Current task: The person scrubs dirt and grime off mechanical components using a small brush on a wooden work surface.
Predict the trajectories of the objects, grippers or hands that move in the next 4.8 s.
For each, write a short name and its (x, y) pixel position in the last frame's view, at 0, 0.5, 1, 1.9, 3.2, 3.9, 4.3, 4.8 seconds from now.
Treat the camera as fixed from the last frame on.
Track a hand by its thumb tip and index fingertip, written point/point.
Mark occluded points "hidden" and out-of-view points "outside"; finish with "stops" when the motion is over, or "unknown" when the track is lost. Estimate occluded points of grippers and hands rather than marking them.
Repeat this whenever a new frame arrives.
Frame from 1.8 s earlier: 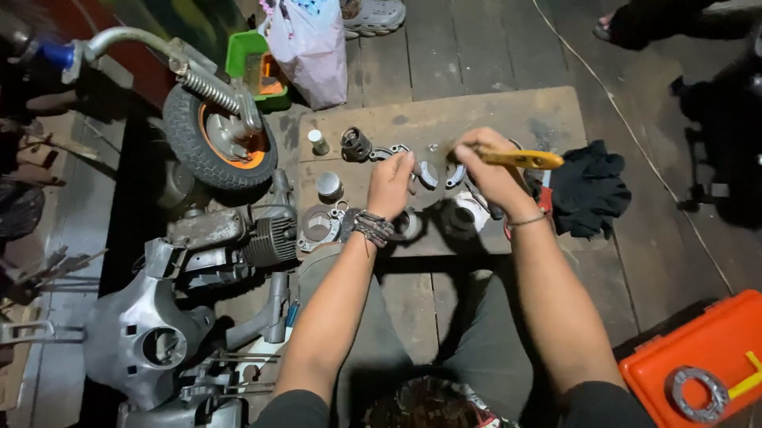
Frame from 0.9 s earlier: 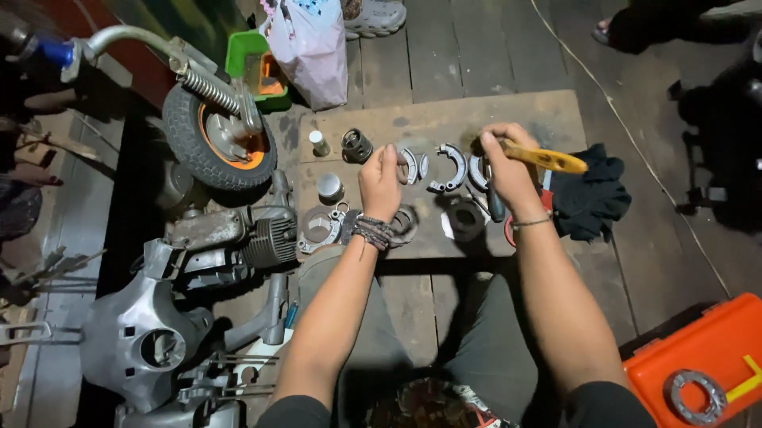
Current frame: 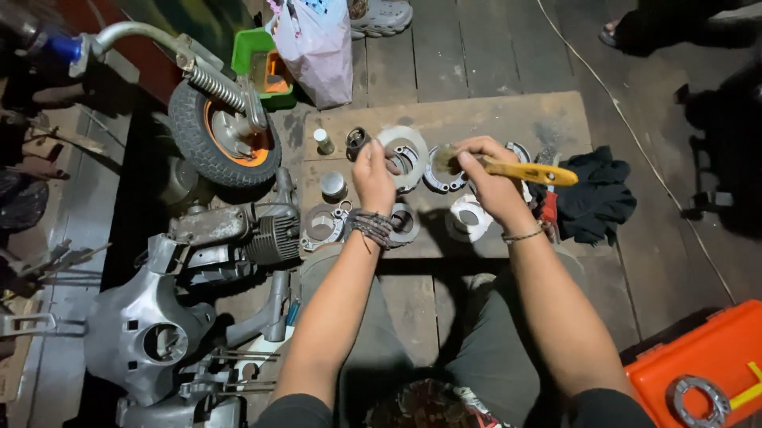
yellow-handled brush: (510, 169) (501, 174) (490, 180) (472, 188) (478, 186) (453, 197) (454, 190) (503, 165)
grey metal clutch plate ring: (400, 158) (407, 156) (410, 150) (395, 151) (397, 149) (397, 147) (399, 149) (435, 167)
left hand: (372, 137)/(392, 153) (381, 140)/(398, 156) (379, 139)/(400, 153) (367, 139)/(389, 145) (372, 143)/(379, 137) (369, 146)/(384, 139) (375, 145)/(384, 137) (413, 150)/(429, 160)
right hand: (459, 155)/(456, 157) (447, 161)/(443, 162) (443, 159)/(441, 160) (430, 173)/(427, 173) (436, 175)/(432, 175) (424, 199)/(423, 197) (427, 202)/(431, 201) (460, 174)/(459, 173)

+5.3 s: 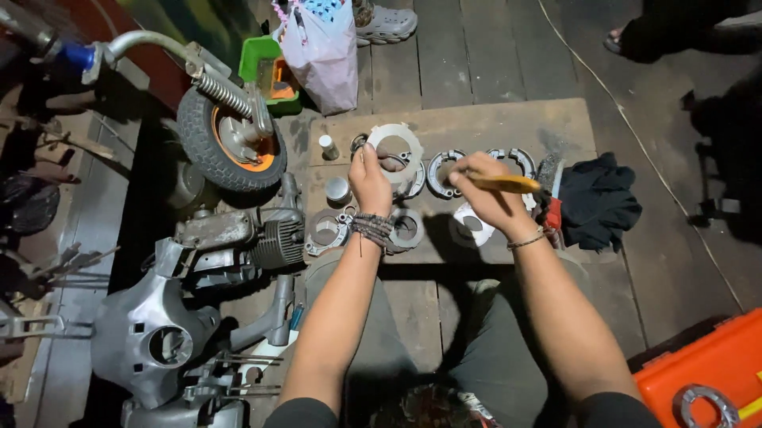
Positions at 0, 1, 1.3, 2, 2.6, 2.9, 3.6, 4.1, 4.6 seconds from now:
yellow-handled brush: (491, 182) (473, 193) (482, 196) (491, 174) (477, 192) (492, 180) (492, 187) (487, 189) (474, 195)
grey metal clutch plate ring: (394, 153) (410, 157) (411, 158) (425, 156) (422, 169) (423, 163) (410, 160) stops
left hand: (364, 146)/(384, 156) (385, 156)/(398, 152) (390, 154)/(397, 151) (395, 155)/(405, 151) (405, 157)/(416, 177) (400, 155)/(417, 175) (388, 155)/(405, 170) stops
right hand: (452, 177)/(450, 176) (431, 186)/(428, 183) (435, 185)/(430, 183) (443, 176)/(448, 172) (439, 184)/(437, 180) (446, 177)/(446, 176) (448, 172)/(442, 171) (441, 179)/(438, 179) (429, 186)/(428, 186)

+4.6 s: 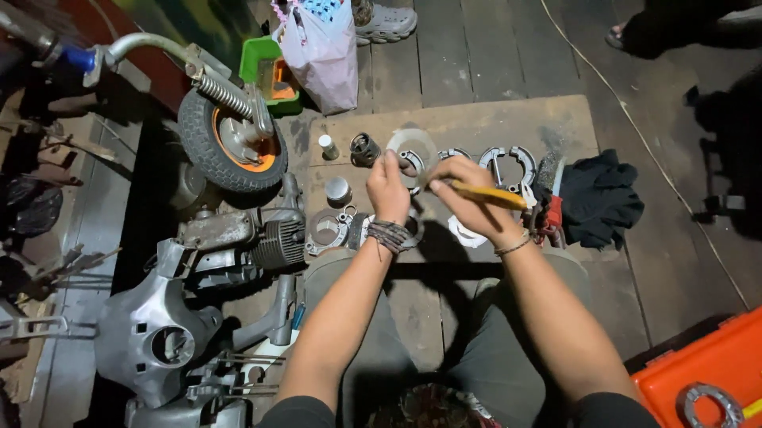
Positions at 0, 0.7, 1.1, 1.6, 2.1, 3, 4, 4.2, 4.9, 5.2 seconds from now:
yellow-handled brush: (476, 193) (464, 192) (511, 166) (476, 186) (468, 190) (477, 188) (500, 173) (495, 180) (471, 196) (446, 202)
grey metal clutch plate ring: (411, 157) (404, 144) (438, 154) (416, 154) (400, 141) (418, 141) (438, 159) (433, 156) (412, 142) (412, 144)
left hand: (388, 152)/(407, 169) (381, 149)/(396, 149) (414, 156)/(429, 167) (401, 152)/(411, 159) (384, 148)/(400, 150) (402, 153)/(411, 155) (414, 163)/(417, 152) (410, 160)/(410, 148) (395, 157)/(390, 143) (392, 156)/(390, 144)
right hand: (431, 184)/(430, 184) (430, 189)/(429, 188) (459, 169)/(463, 169) (443, 175)/(441, 175) (436, 188)/(437, 187) (441, 186)/(443, 188) (464, 163)/(473, 165) (462, 163)/(460, 158) (439, 184)/(438, 177) (426, 200)/(423, 193)

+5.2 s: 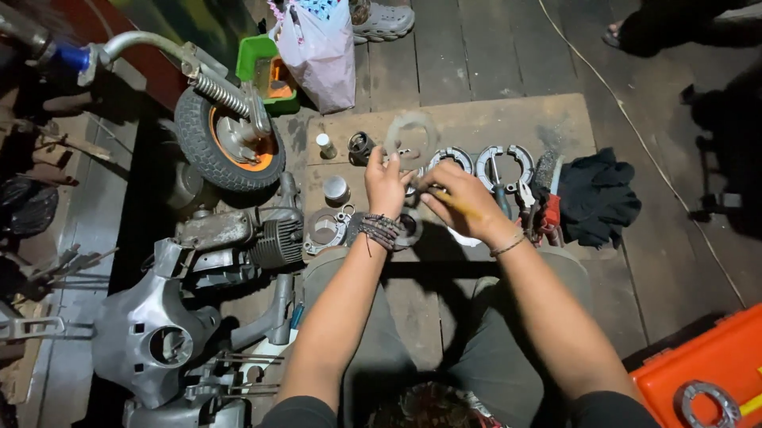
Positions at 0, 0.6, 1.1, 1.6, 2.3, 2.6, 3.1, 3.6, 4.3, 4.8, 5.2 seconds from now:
yellow-handled brush: (445, 199) (461, 200) (488, 166) (502, 162) (443, 198) (499, 170) (510, 164) (455, 196) (477, 185) (480, 173) (503, 167)
grey metal clutch plate ring: (411, 141) (425, 145) (424, 138) (429, 152) (419, 149) (414, 144) (434, 166) (413, 162) (410, 158) (402, 147) (437, 161)
left hand: (391, 154)/(388, 142) (404, 158)/(406, 143) (403, 158)/(399, 142) (411, 157)/(414, 146) (413, 156)/(398, 147) (396, 153)/(398, 143) (417, 162)/(416, 147) (391, 157)/(394, 145) (384, 154)/(385, 143) (375, 151)/(379, 138) (403, 152)/(406, 140)
right hand: (425, 197)/(422, 190) (432, 184)/(426, 175) (441, 167)/(447, 155) (465, 156)/(465, 148) (425, 192)/(424, 181) (461, 162)/(460, 159) (460, 172)/(462, 170) (440, 174)/(438, 164) (445, 165)/(441, 160) (456, 167)/(456, 157) (461, 166)/(464, 166)

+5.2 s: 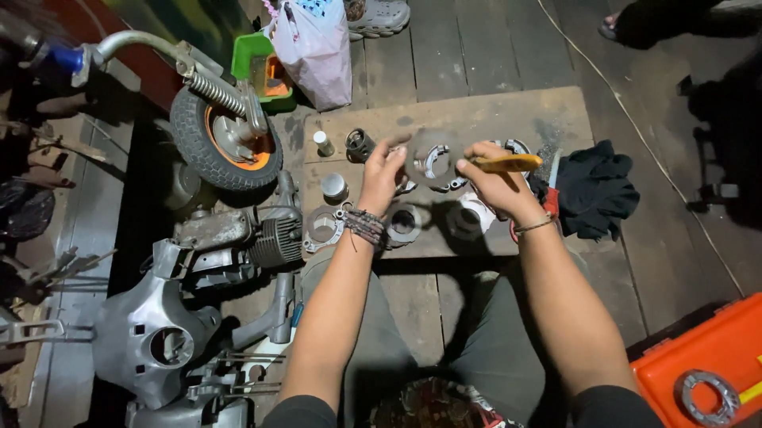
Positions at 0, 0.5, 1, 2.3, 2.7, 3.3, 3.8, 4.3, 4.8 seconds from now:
yellow-handled brush: (500, 164) (444, 197) (428, 211) (480, 164) (498, 159) (429, 213) (437, 202) (428, 209) (447, 193)
grey metal clutch plate ring: (435, 159) (407, 158) (400, 155) (412, 149) (423, 168) (396, 158) (393, 158) (405, 155) (400, 150)
left hand: (400, 150)/(403, 139) (386, 151)/(385, 140) (383, 151)/(381, 140) (385, 148)/(384, 130) (397, 149)/(401, 146) (374, 151)/(381, 141) (366, 150)/(368, 139) (379, 151)/(380, 140) (374, 146)/(373, 137)
right hand: (458, 163)/(462, 163) (427, 178)/(430, 172) (420, 193)/(420, 187) (436, 162)/(440, 159) (447, 168)/(448, 166) (408, 205)/(410, 200) (420, 187)/(420, 181) (407, 209)/(403, 201) (414, 194)/(407, 188)

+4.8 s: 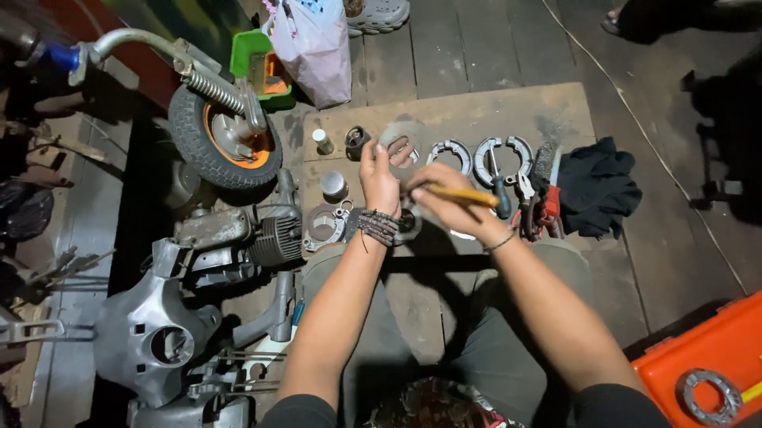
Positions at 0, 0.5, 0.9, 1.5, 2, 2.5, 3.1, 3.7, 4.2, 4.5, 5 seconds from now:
yellow-handled brush: (450, 193) (494, 161) (505, 155) (438, 205) (438, 207) (437, 203) (519, 154) (499, 162) (436, 206) (429, 217) (436, 201)
grey metal clutch plate ring: (402, 149) (418, 147) (434, 153) (418, 154) (411, 145) (418, 148) (427, 135) (432, 166) (405, 159) (404, 151) (404, 146)
left hand: (376, 144)/(376, 135) (388, 149)/(395, 134) (404, 157)/(408, 145) (399, 153)/(405, 146) (388, 149)/(395, 142) (397, 148)/(397, 142) (402, 146)/(411, 138) (420, 149)/(426, 139) (381, 148)/(381, 141) (380, 150)/(387, 136) (377, 146)/(378, 138)
right hand: (417, 193)/(410, 188) (448, 154)/(449, 149) (452, 160)/(460, 154) (429, 182)/(427, 173) (428, 188)/(420, 179) (413, 200)/(407, 191) (471, 147)/(463, 143) (460, 167)/(457, 162) (426, 174)/(423, 166) (420, 194)/(415, 185) (416, 196)/(409, 190)

